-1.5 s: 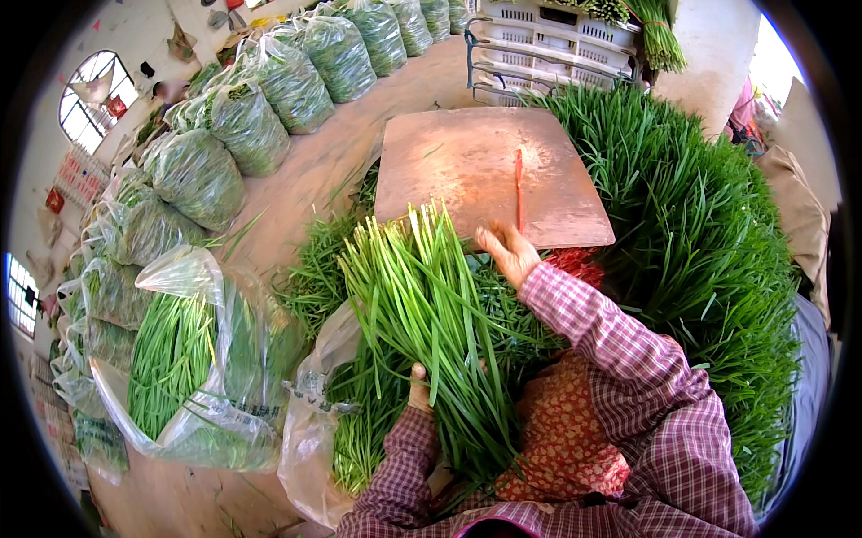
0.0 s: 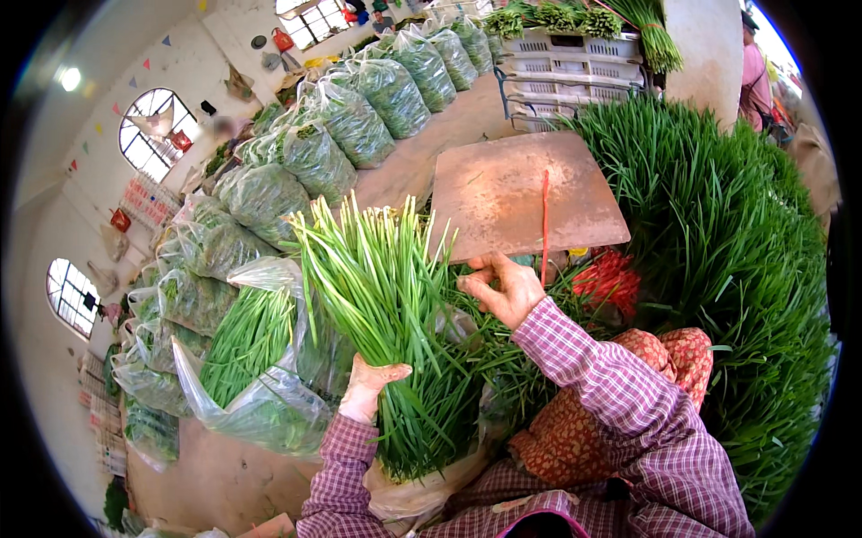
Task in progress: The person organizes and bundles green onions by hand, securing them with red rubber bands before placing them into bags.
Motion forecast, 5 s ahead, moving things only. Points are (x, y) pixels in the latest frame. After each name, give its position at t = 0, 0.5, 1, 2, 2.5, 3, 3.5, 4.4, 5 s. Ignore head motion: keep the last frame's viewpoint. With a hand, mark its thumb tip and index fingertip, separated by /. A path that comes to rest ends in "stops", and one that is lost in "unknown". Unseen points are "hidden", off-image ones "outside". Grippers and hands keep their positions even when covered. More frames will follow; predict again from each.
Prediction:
bunch of green onions: (387, 323) (387, 333) (390, 356) (388, 360) (387, 365) stops
left hand: (403, 364)/(389, 342) (402, 389)/(393, 358) (399, 417)/(395, 377) (381, 435)/(393, 410) (379, 438)/(389, 407) (385, 447)/(396, 405) (388, 446)/(395, 403) (385, 441)/(396, 414) (379, 435)/(389, 422)
right hand: (462, 285)/(479, 262) (457, 270)/(458, 270) (494, 272)/(508, 258) (459, 342)/(453, 335) (534, 251)/(537, 253) (464, 300)/(461, 295) (464, 298)/(469, 295) (527, 260)/(536, 244) (488, 291)/(499, 291)

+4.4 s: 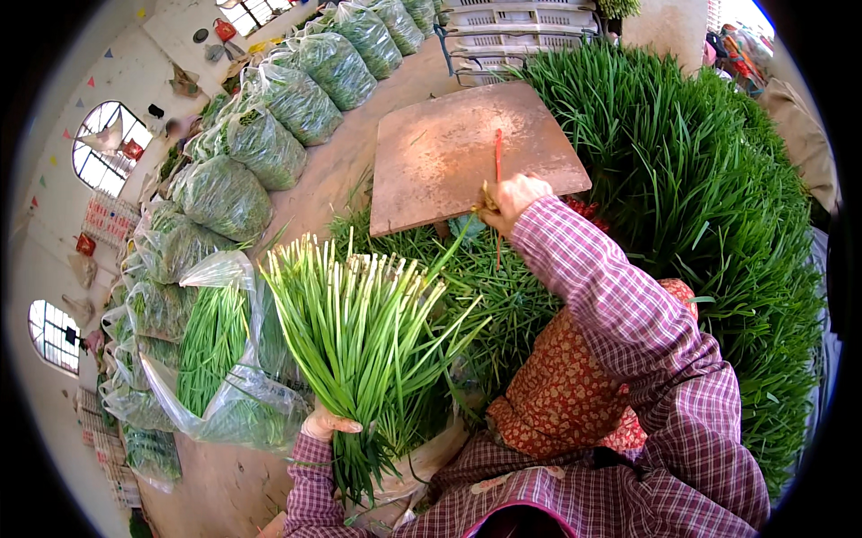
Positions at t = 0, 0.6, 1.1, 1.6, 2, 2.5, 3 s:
bunch of green onions: (354, 352) (351, 349) (349, 354) (363, 339) (366, 344) (364, 334) (348, 328)
left hand: (358, 426)/(365, 396) (352, 420)/(361, 405) (348, 429)/(363, 405) (372, 426)/(372, 379) (374, 423)/(368, 372) (369, 403)/(361, 365) (348, 371)/(322, 320)
right hand: (477, 219)/(486, 200) (439, 256)/(452, 255) (450, 293)/(445, 261) (463, 275)/(469, 268) (451, 214)/(445, 200) (382, 284)/(378, 222) (406, 253)/(399, 224)

